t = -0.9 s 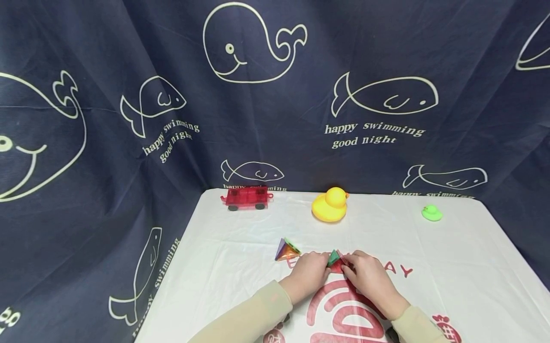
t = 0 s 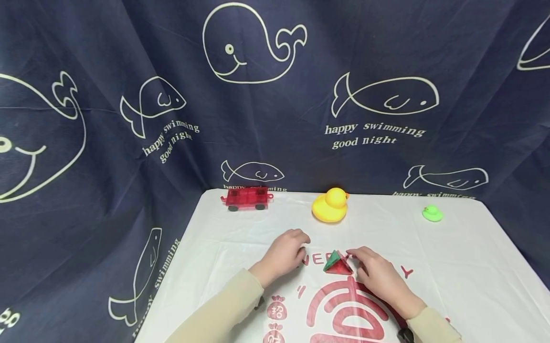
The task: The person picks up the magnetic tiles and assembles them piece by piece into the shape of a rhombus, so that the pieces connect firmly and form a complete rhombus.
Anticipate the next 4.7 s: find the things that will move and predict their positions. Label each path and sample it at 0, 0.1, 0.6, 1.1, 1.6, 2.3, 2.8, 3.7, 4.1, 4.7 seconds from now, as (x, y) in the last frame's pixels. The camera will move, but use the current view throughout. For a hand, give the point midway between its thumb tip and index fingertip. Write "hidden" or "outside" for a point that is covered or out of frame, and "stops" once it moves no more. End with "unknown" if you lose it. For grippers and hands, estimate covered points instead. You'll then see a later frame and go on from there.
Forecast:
purple, orange and green magnetic tile pyramid: (287, 250) (287, 250) (287, 250) (288, 251) (287, 252) (284, 254) (285, 254) (297, 257) (301, 258) (308, 261)
red and green magnetic tile pyramid: (338, 263) (338, 263) (338, 263) (337, 264) (339, 263) (345, 263) (345, 263) (331, 262) (326, 262) (324, 261)
left hand: (312, 246) (306, 242) (282, 234) (290, 243) (287, 246) (286, 251) (288, 253) (301, 257) (306, 258) (311, 260)
right hand: (358, 261) (358, 260) (350, 256) (345, 259) (350, 258) (358, 262) (353, 263) (336, 262) (332, 263) (331, 263)

